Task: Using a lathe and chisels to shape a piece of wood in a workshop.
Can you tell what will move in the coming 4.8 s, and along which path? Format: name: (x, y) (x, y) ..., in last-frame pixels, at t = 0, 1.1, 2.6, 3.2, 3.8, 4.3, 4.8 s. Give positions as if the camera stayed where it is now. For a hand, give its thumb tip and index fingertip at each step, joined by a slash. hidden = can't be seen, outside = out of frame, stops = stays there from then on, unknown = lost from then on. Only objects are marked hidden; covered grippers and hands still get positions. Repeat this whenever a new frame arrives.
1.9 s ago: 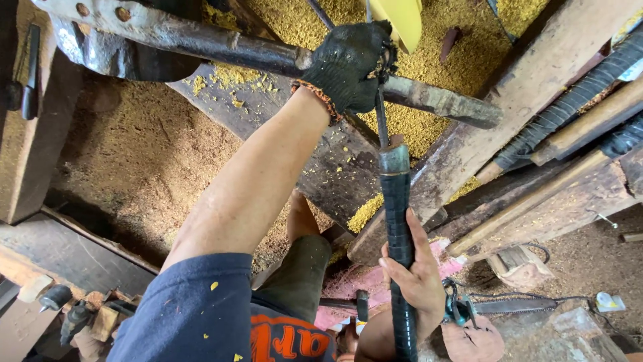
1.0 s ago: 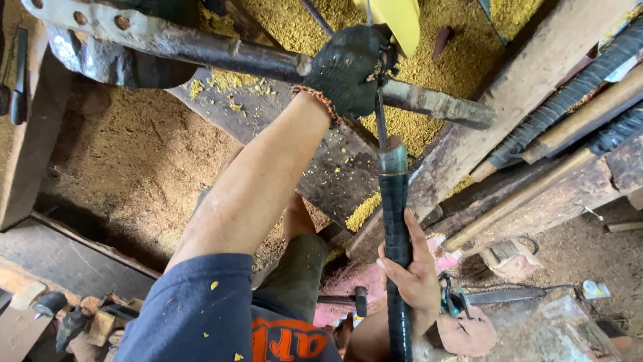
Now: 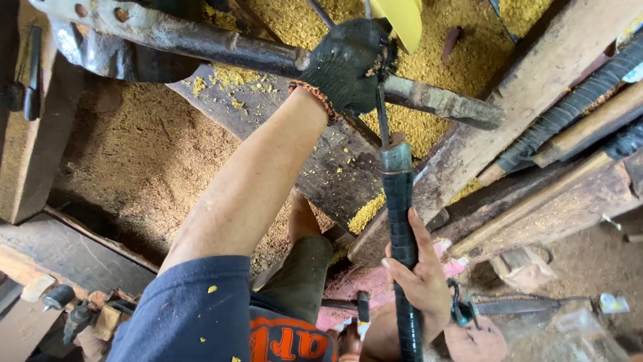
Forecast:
long turning chisel with black-wrapped handle: (399, 201) (396, 199) (391, 190) (392, 189) (387, 187) (386, 186) (381, 185)
left hand: (369, 68)/(383, 48) (368, 73)/(382, 36) (365, 62)/(371, 46) (364, 60)/(371, 41) (353, 68)/(359, 51) (362, 56)/(369, 39) (360, 60)/(368, 47)
right hand: (387, 263)/(412, 212) (386, 262)/(409, 212) (382, 255)/(407, 204) (381, 256)/(407, 202) (378, 253)/(401, 200) (374, 256)/(401, 201) (370, 252)/(396, 200)

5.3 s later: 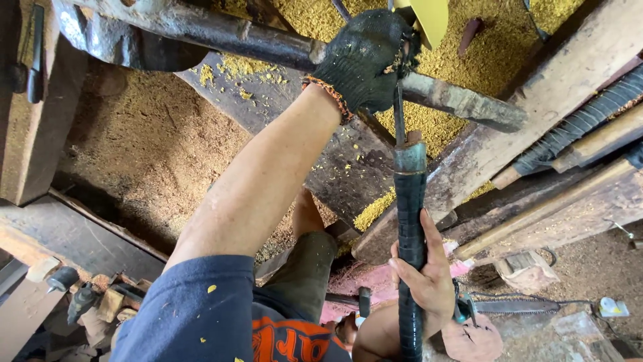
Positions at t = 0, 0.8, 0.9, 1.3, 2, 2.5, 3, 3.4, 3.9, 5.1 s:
long turning chisel with black-wrapped handle: (410, 197) (412, 195) (414, 195) (413, 193) (416, 191) (420, 189) (416, 188) (413, 189) (417, 188) (395, 261)
left hand: (388, 73)/(397, 58) (393, 59)/(398, 45) (389, 62)/(397, 40) (385, 73)/(394, 56) (382, 77)/(397, 52) (387, 80)/(395, 49) (387, 81)/(403, 47) (389, 81)/(397, 51) (385, 71)/(391, 31) (294, 117)/(278, 77)
right hand: (394, 263)/(424, 213) (401, 262)/(426, 208) (401, 262)/(427, 209) (402, 260)/(427, 208) (405, 258)/(431, 207) (409, 255)/(434, 204) (405, 255)/(429, 202) (403, 255)/(425, 205) (409, 256)/(431, 205) outside/(403, 330)

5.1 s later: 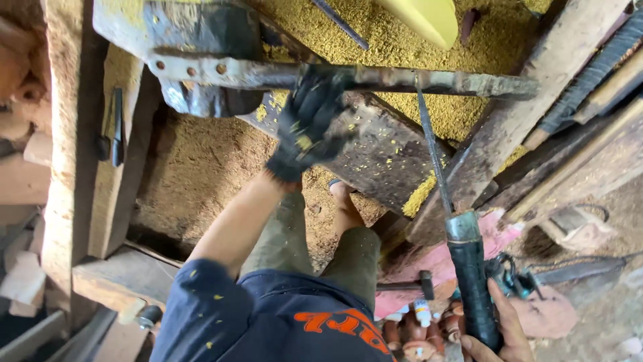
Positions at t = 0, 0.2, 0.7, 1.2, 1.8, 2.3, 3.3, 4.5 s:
long turning chisel with black-wrapped handle: (463, 229) (444, 236) (399, 243) (427, 290) (418, 266) (423, 272) (436, 249) (404, 196)
left hand: (363, 125)/(348, 100) (341, 228)/(342, 182) (342, 274)/(344, 238) (331, 132)/(328, 86) (350, 117)/(342, 107) (355, 114)/(350, 101) (348, 120)/(347, 110) (410, 89)/(424, 76)
right hand: (462, 339)/(490, 289) (434, 346)/(467, 292) (372, 331)/(407, 287) outside/(424, 340) (396, 331)/(413, 303) outside/(418, 317) (423, 324)/(446, 278) (382, 262)/(416, 219)

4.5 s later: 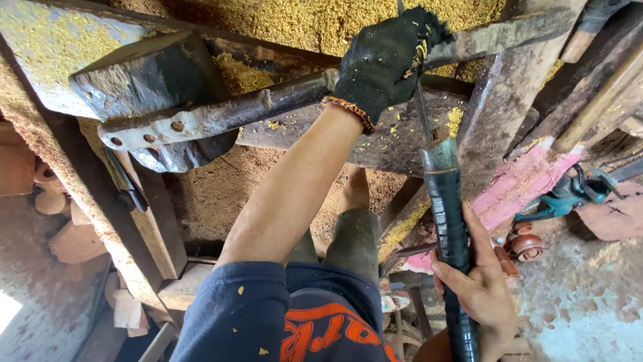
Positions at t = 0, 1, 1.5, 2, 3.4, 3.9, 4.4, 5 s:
long turning chisel with black-wrapped handle: (443, 186) (452, 175) (458, 172) (456, 171) (452, 178) (456, 173) (457, 171) (461, 168)
left hand: (418, 46)/(434, 24) (416, 50)/(426, 27) (411, 49)/(419, 27) (423, 38)/(430, 13) (411, 27)/(408, 16) (407, 46)/(417, 7) (416, 8)/outside (416, 23)/outside
right hand: (434, 268)/(465, 206) (446, 257)/(474, 200) (452, 250)/(480, 194) (451, 250)/(478, 191) (449, 265)/(472, 206) (455, 259)/(477, 202) (458, 255)/(479, 200) (463, 250)/(483, 195)

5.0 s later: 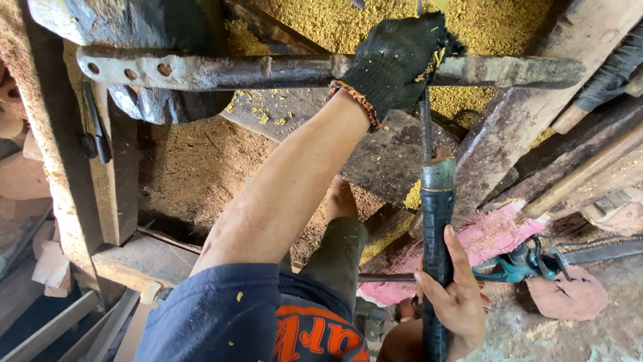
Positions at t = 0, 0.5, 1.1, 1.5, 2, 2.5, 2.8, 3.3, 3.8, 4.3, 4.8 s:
long turning chisel with black-wrapped handle: (437, 198) (443, 194) (416, 199) (411, 196) (409, 193) (411, 190) (415, 192) (412, 189) (415, 188) stops
left hand: (430, 56)/(438, 34) (419, 80)/(452, 48) (411, 79)/(435, 46) (408, 74)/(434, 46) (425, 35)/(421, 34) (402, 61)/(433, 36) (401, 65)/(431, 33) (417, 55)/(427, 38) (417, 54)/(425, 39) (406, 57)/(431, 35) (419, 46)/(424, 35)
right hand: (419, 277)/(450, 230) (428, 278)/(456, 228) (393, 279)/(427, 231) (387, 275)/(420, 229) (385, 271)/(415, 227) (387, 272)/(416, 225) (393, 271)/(422, 224) (389, 266)/(418, 222) (393, 266)/(423, 220) (394, 265)/(424, 219) (398, 262)/(426, 217)

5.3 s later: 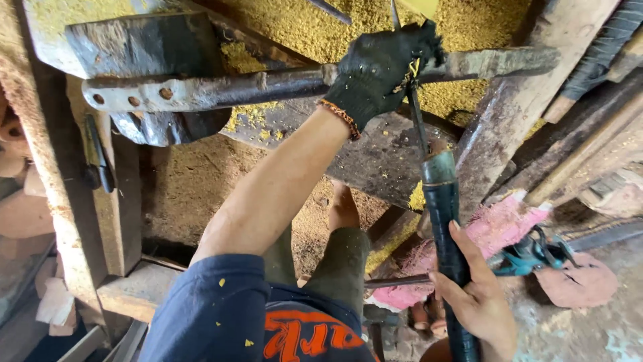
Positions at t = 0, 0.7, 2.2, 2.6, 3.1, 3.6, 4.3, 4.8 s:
long turning chisel with black-wrapped handle: (441, 193) (429, 192) (442, 184) (431, 194) (425, 189) (426, 184) (435, 180) (438, 178)
left hand: (420, 55)/(429, 41) (406, 63)/(423, 37) (402, 70)/(418, 47) (409, 61)/(418, 42) (404, 59)/(418, 36) (402, 53)/(421, 39) (402, 56)/(416, 31) (405, 61)/(416, 26)
right hand: (435, 279)/(456, 227) (417, 277)/(442, 228) (437, 267)/(456, 216) (419, 283)/(443, 230) (414, 278)/(438, 227) (417, 270)/(439, 218) (428, 265)/(447, 213) (433, 262)/(451, 209)

